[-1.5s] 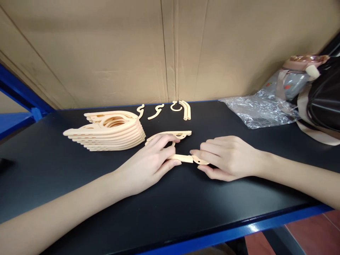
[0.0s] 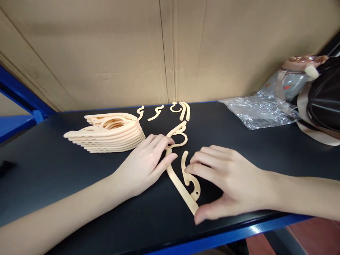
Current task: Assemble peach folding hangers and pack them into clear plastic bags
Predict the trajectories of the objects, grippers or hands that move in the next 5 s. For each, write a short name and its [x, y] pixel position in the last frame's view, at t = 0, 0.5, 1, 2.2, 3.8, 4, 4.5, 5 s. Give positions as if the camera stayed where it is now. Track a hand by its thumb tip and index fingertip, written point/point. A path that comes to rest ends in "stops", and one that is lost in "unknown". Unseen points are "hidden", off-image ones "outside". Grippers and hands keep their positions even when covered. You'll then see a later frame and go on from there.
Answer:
peach folding hanger: [175, 161] [176, 165] [179, 162] [190, 169] [131, 105] [109, 114] [106, 119] [106, 121]
left hand: [176, 154]/[175, 149] [166, 155]/[180, 145] [165, 153]/[181, 150] [183, 189]/[188, 146] [131, 132]/[128, 81] [99, 125]/[104, 89] [91, 132]/[102, 100] [95, 132]/[105, 106]
right hand: [192, 219]/[191, 179] [208, 211]/[185, 202] [206, 166]/[187, 169] [202, 187]/[191, 155] [207, 145]/[204, 109] [197, 155]/[189, 125] [196, 157]/[186, 131] [196, 158]/[185, 133]

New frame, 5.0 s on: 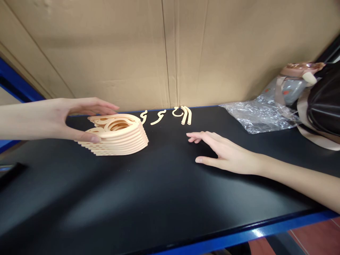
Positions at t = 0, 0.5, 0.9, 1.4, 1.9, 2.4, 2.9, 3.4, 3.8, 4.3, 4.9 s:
small peach S-shaped clip: [143, 116] [143, 116] [143, 116] [143, 116] [143, 116] [143, 116] [143, 116] [143, 116] [143, 116] [142, 117] [174, 135]
small peach S-shaped clip: [159, 116] [159, 116] [159, 116] [159, 116] [159, 116] [159, 116] [159, 116] [158, 118] [150, 121] [146, 119] [175, 138]
left hand: [104, 136]/[112, 111] [104, 139]/[113, 111] [105, 134]/[113, 109] [99, 142]/[109, 110] [101, 140]/[109, 100] [176, 181]/[189, 165] [175, 174]/[185, 168] [174, 174]/[183, 170] [174, 173]/[183, 170] [174, 174]/[183, 170] [173, 166]/[180, 162]
right hand: [198, 161]/[187, 137] [198, 162]/[186, 139] [197, 162]/[186, 141] [197, 162]/[186, 141] [198, 163]/[186, 142] [198, 162]/[187, 148] [174, 130]/[164, 120] [163, 111]/[162, 115] [150, 110]/[147, 112] [144, 113]/[141, 114] [177, 130]/[177, 131]

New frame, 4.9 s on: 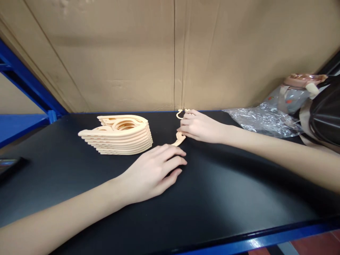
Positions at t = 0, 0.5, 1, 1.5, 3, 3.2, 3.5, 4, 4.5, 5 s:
peach hanger hook: [180, 114] [181, 114] [172, 123] [174, 119] [217, 161] [217, 161] [217, 161] [217, 161] [217, 161] [226, 170]
peach curved hanger arm: [188, 122] [188, 122] [188, 122] [188, 122] [188, 122] [192, 121] [198, 120] [187, 150] [189, 151] [193, 149]
peach curved hanger arm: [197, 118] [197, 118] [197, 118] [197, 118] [197, 118] [199, 119] [201, 120] [182, 148] [186, 147] [190, 145]
small peach S-shaped clip: [178, 137] [182, 144] [182, 144] [180, 143] [181, 138] stops
small peach S-shaped clip: [180, 140] [191, 150] [185, 152] [181, 148] [181, 142] stops
left hand: [179, 169]/[186, 165] [179, 162]/[182, 160] [174, 157]/[172, 160] [172, 156]/[173, 157] [172, 155]/[180, 146] [172, 155]/[180, 145] [175, 156]/[182, 145] [186, 187]/[190, 184] [180, 168]/[181, 166] [176, 159]/[179, 161]
right hand: [183, 132]/[181, 133] [187, 116]/[186, 117] [175, 126]/[179, 127] [179, 120]/[180, 121] [189, 112]/[198, 110] unknown

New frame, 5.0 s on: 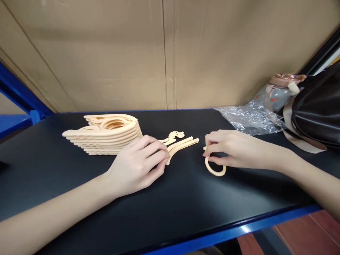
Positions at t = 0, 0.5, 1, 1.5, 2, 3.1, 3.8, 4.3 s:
peach hanger hook: [214, 166] [195, 155] [200, 131] [198, 132] [195, 138] [193, 144] [193, 145] [196, 143]
peach curved hanger arm: [181, 147] [182, 145] [183, 152] [148, 192] [166, 181] [174, 173] stops
left hand: [165, 157]/[169, 160] [174, 179]/[180, 163] [168, 161]/[168, 159] [166, 163]/[170, 162] [169, 178]/[165, 186] [180, 177]/[182, 171] [180, 175]/[181, 170] [179, 175]/[183, 166]
right hand: [210, 157]/[209, 161] [195, 161]/[203, 164] [200, 134]/[203, 134] [199, 135]/[201, 134] [197, 142]/[195, 124] [194, 150]/[188, 144] [192, 152]/[193, 147] [193, 156]/[198, 148]

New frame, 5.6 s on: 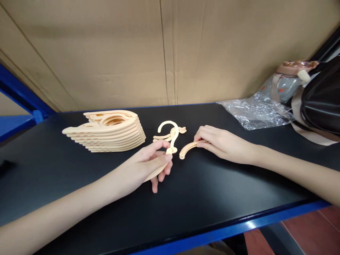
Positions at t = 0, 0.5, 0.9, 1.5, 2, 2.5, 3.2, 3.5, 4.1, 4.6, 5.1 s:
peach hanger hook: [173, 132] [172, 132] [175, 136] [174, 137] [173, 139] [174, 140] [176, 140] [179, 139] [181, 139] [183, 142] [187, 139]
peach curved hanger arm: [155, 172] [149, 174] [150, 175] [149, 180] [149, 180] [150, 181] [152, 178] [154, 174] [156, 173] [158, 174] [161, 174]
peach curved hanger arm: [192, 145] [193, 148] [191, 155] [190, 156] [190, 157] [190, 160] [191, 165] [193, 166] [194, 165] [197, 163] [196, 145]
left hand: [176, 154]/[174, 150] [175, 148]/[176, 156] [176, 149]/[182, 151] [176, 158]/[183, 155] [178, 157]/[182, 154] [178, 161]/[180, 162] [178, 160]/[184, 161] [177, 157]/[185, 157] [178, 157]/[181, 171] [181, 158]/[181, 175] [180, 163]/[184, 174]
right hand: [198, 144]/[197, 147] [198, 153]/[201, 154] [197, 160]/[196, 154] [197, 159]/[197, 151] [197, 159]/[198, 151] [196, 163]/[197, 155] [197, 170]/[195, 167] [194, 172]/[205, 170] [193, 171]/[207, 171] [195, 170]/[202, 164] [194, 164]/[187, 150]

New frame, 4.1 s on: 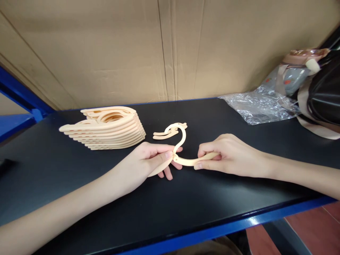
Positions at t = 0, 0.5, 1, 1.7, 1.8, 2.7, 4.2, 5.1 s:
peach hanger hook: [181, 135] [184, 138] [187, 135] [201, 126] [202, 127] [202, 131] [202, 129] [200, 128]
peach curved hanger arm: [156, 170] [158, 170] [162, 171] [193, 156] [196, 155] [199, 153] [197, 156] [197, 152]
peach curved hanger arm: [195, 161] [198, 159] [198, 141] [208, 124] [207, 125] [205, 126] stops
small peach S-shaped clip: [167, 136] [167, 136] [167, 136] [167, 136] [167, 136] [175, 140] [174, 148] [170, 145]
left hand: [179, 154]/[183, 167] [182, 154]/[182, 172] [181, 159]/[185, 171] [176, 160]/[184, 155] [175, 158]/[181, 153] [166, 148]/[172, 142] [175, 157]/[170, 155] [165, 153]/[165, 154]
right hand: [194, 167]/[208, 167] [196, 166]/[204, 160] [195, 161]/[188, 146] [212, 133]/[208, 127] [213, 133]/[207, 123] [207, 132]/[203, 125] [198, 160]/[194, 158] [200, 157]/[192, 153]

